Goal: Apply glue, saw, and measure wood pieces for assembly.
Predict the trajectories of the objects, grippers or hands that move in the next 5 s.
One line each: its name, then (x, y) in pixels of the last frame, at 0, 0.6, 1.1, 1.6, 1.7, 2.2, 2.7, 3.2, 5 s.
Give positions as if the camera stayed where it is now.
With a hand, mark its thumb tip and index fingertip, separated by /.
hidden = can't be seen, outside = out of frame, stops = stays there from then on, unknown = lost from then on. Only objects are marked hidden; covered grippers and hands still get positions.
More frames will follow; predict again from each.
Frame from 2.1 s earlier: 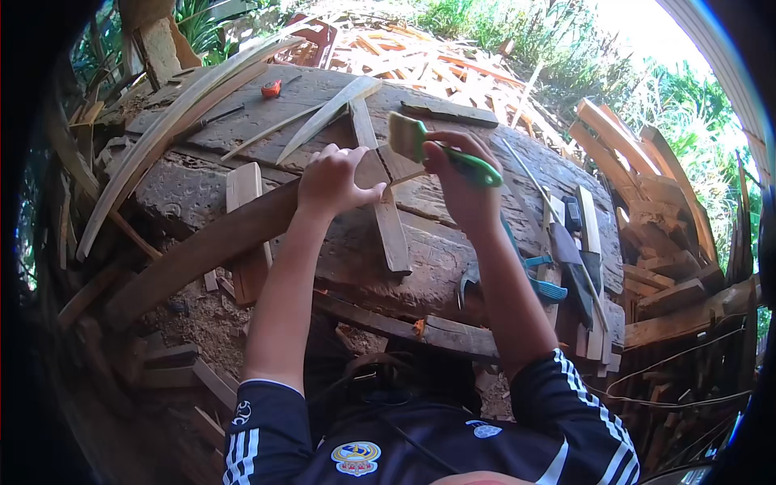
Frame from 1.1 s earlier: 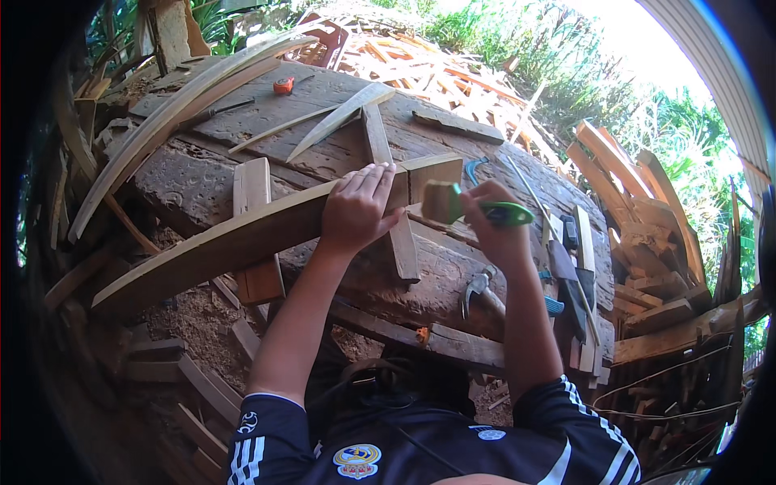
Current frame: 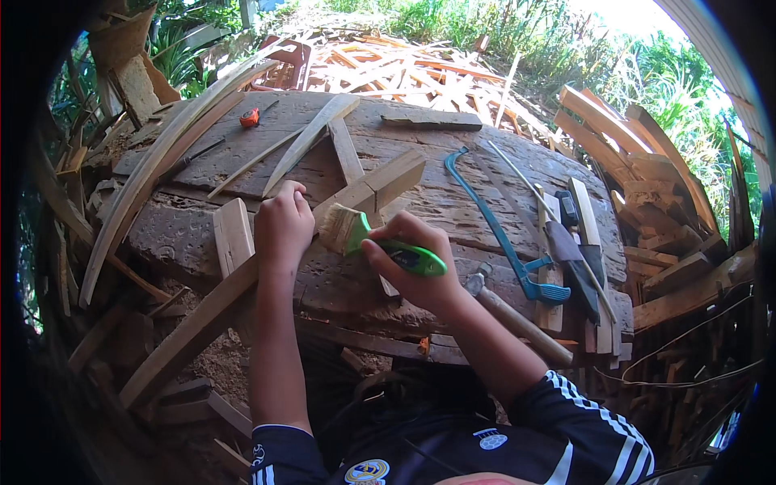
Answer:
green-handled paintbrush: (378, 241) (449, 174) (449, 186) (399, 213) (435, 183) (401, 199) (385, 187) (384, 205) (407, 203)
long curved wooden plank with a saw cut: (264, 257) (263, 266) (249, 284) (244, 288) (245, 286) (239, 288) (236, 288) (248, 279) (262, 268)
left hand: (299, 193)/(301, 192) (308, 188)/(304, 198) (316, 190)/(310, 203) (322, 185)/(317, 195) (327, 181)/(321, 192) (329, 177)/(321, 190) (326, 175)/(318, 190) (323, 179)/(318, 192) (313, 186)/(307, 201)
right hand: (378, 241)/(387, 237) (439, 164)/(448, 170) (448, 176)/(456, 184) (385, 214)/(398, 216) (427, 179)/(435, 182) (382, 194)/(394, 196) (364, 186)/(374, 187) (362, 210)/(366, 208) (391, 205)/(398, 202)

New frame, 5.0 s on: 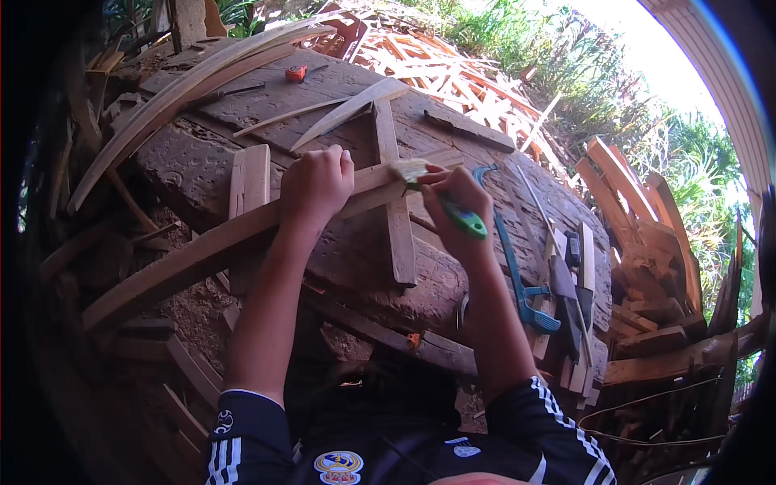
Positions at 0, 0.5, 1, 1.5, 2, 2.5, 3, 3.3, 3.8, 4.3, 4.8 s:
green-handled paintbrush: (438, 196) (421, 217) (406, 211) (434, 189) (452, 179) (426, 203) (436, 200) (443, 199) (438, 207) (464, 193) (450, 206)
long curved wooden plank with a saw cut: (269, 221) (261, 220) (261, 207) (267, 201) (283, 200) stops
left hand: (346, 154)/(334, 167) (369, 184)/(353, 169) (360, 168)/(346, 169) (360, 170)/(347, 168) (361, 169)/(345, 165) (349, 157)/(337, 153) (349, 167)/(324, 179) (349, 164)/(326, 177) (345, 158)/(327, 173) stops
right hand: (422, 193)/(429, 193) (415, 204)/(424, 206) (391, 207)/(407, 206) (418, 181)/(430, 184) (431, 174)/(440, 174) (414, 195)/(415, 196) (418, 200)/(421, 201) (429, 200)/(435, 200) (424, 209)/(429, 203) (447, 192)/(446, 190) (436, 209)/(431, 208)

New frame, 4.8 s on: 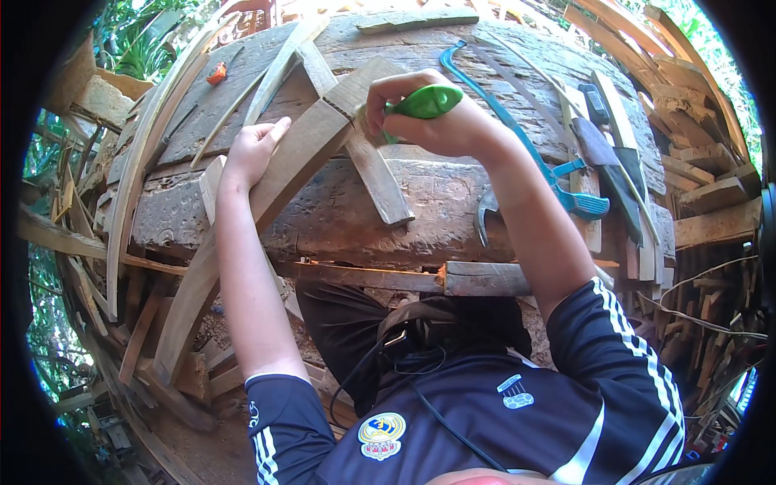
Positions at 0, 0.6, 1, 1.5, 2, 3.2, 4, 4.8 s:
green-handled paintbrush: (406, 112) (378, 117) (371, 124) (376, 119) (437, 68) (521, 51) (527, 81) (527, 81)
long curved wooden plank with a saw cut: (257, 199) (256, 200) (256, 198) (257, 198) (253, 203) (273, 197) (264, 198) (236, 229)
left hand: (287, 119)/(283, 144) (286, 120)/(276, 147) (284, 118)/(269, 150) (284, 119)/(269, 149) (287, 118)/(278, 148) (306, 137)/(303, 153) (293, 125)/(299, 141) (291, 172)/(271, 167)
right hand: (390, 125)/(386, 126) (361, 121)/(352, 119) (358, 133)/(348, 126) (358, 126)/(348, 121) (413, 68)/(420, 53) (532, 31)/(531, 28) (560, 40)/(586, 45) (466, 94)/(470, 93)

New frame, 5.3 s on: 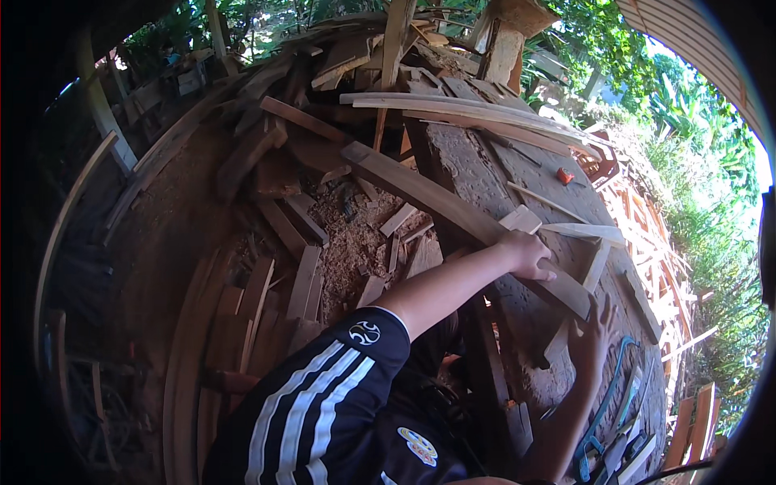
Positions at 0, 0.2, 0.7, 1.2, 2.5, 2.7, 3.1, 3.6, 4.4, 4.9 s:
long curved wooden plank with a saw cut: (485, 228) (496, 232) (505, 234) (509, 243) (498, 227) stops
short rectangular wooden block: (512, 226) (512, 226) (512, 226) (495, 240) (506, 232) stops
left hand: (553, 282)/(542, 261) (555, 282)/(542, 261) (545, 252)/(538, 246) (464, 274)/(453, 237) (500, 279)/(483, 234) (499, 277)/(485, 234) stops
right hand: (575, 326)/(594, 299) (562, 328)/(585, 296) (541, 323)/(576, 290) (546, 327)/(577, 292) (554, 328)/(583, 297) stops

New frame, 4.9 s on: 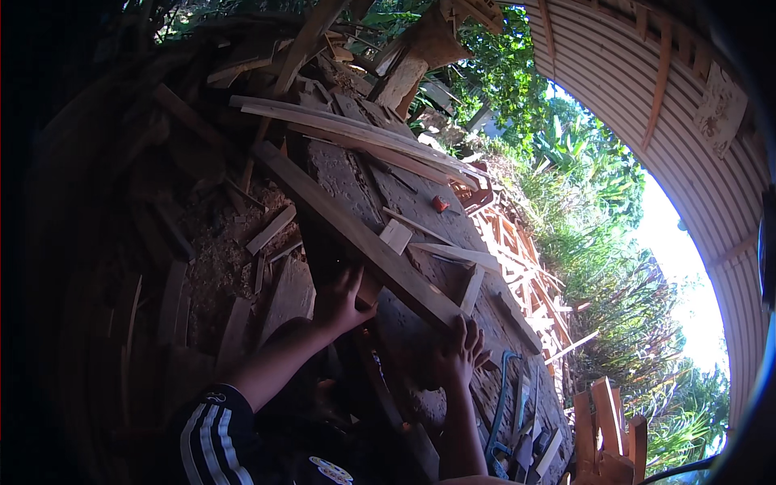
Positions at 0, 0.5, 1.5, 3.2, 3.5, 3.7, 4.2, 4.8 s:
long curved wooden plank with a saw cut: (373, 251) (371, 254) (410, 289) (372, 249) (374, 254) stops
teal hacksaw: (500, 415) (500, 415) (500, 415) (519, 387) (517, 393) (523, 387) (523, 393) (513, 392)
left hand: (374, 305)/(361, 262) (371, 308)/(358, 265) (439, 279)/(415, 273) (435, 326)/(439, 291) stops
right hand: (436, 347)/(461, 320) (435, 350)/(459, 322) (483, 441)/(490, 440) (506, 425)/(511, 423) (530, 434)/(520, 430) (514, 426)/(510, 420) (505, 419)/(513, 419) (492, 411)/(490, 405)

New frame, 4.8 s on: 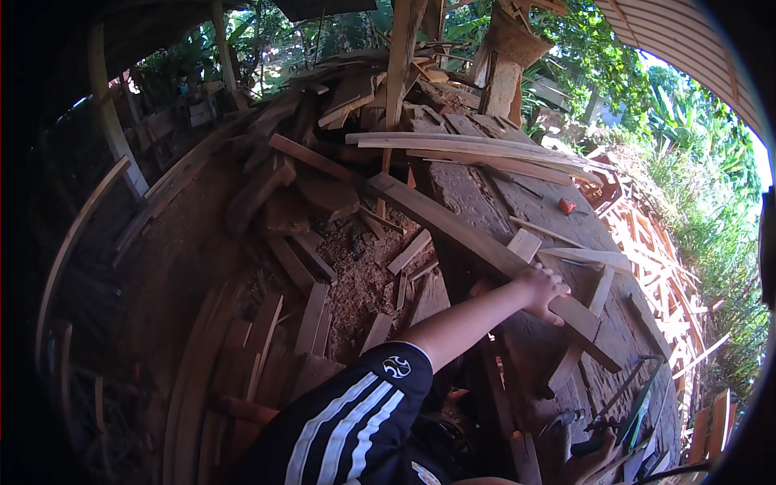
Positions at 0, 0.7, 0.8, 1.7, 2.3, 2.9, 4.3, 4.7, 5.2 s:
long curved wooden plank with a saw cut: (504, 262) (504, 263) (502, 258) (511, 264) (510, 270) (513, 270) (509, 265) (502, 268) (544, 281)
teal hacksaw: (628, 404) (625, 406) (624, 399) (617, 400) (614, 400) (616, 400) (617, 383) (617, 394) (613, 392)
left hand: (558, 328)/(562, 292) (559, 328)/(563, 292) (558, 327)/(562, 291) (558, 322)/(561, 286) (556, 326)/(559, 284) (558, 325)/(558, 289) (562, 326)/(563, 290) (558, 329)/(559, 294) (551, 305)/(557, 273)
right hand: (604, 425)/(605, 418) (599, 432)/(601, 423) (595, 431)/(600, 421) (587, 425)/(596, 414) (583, 427)/(595, 414) (587, 429)/(595, 418) (600, 406)/(601, 398) (599, 422)/(598, 409) (592, 410)/(598, 400)

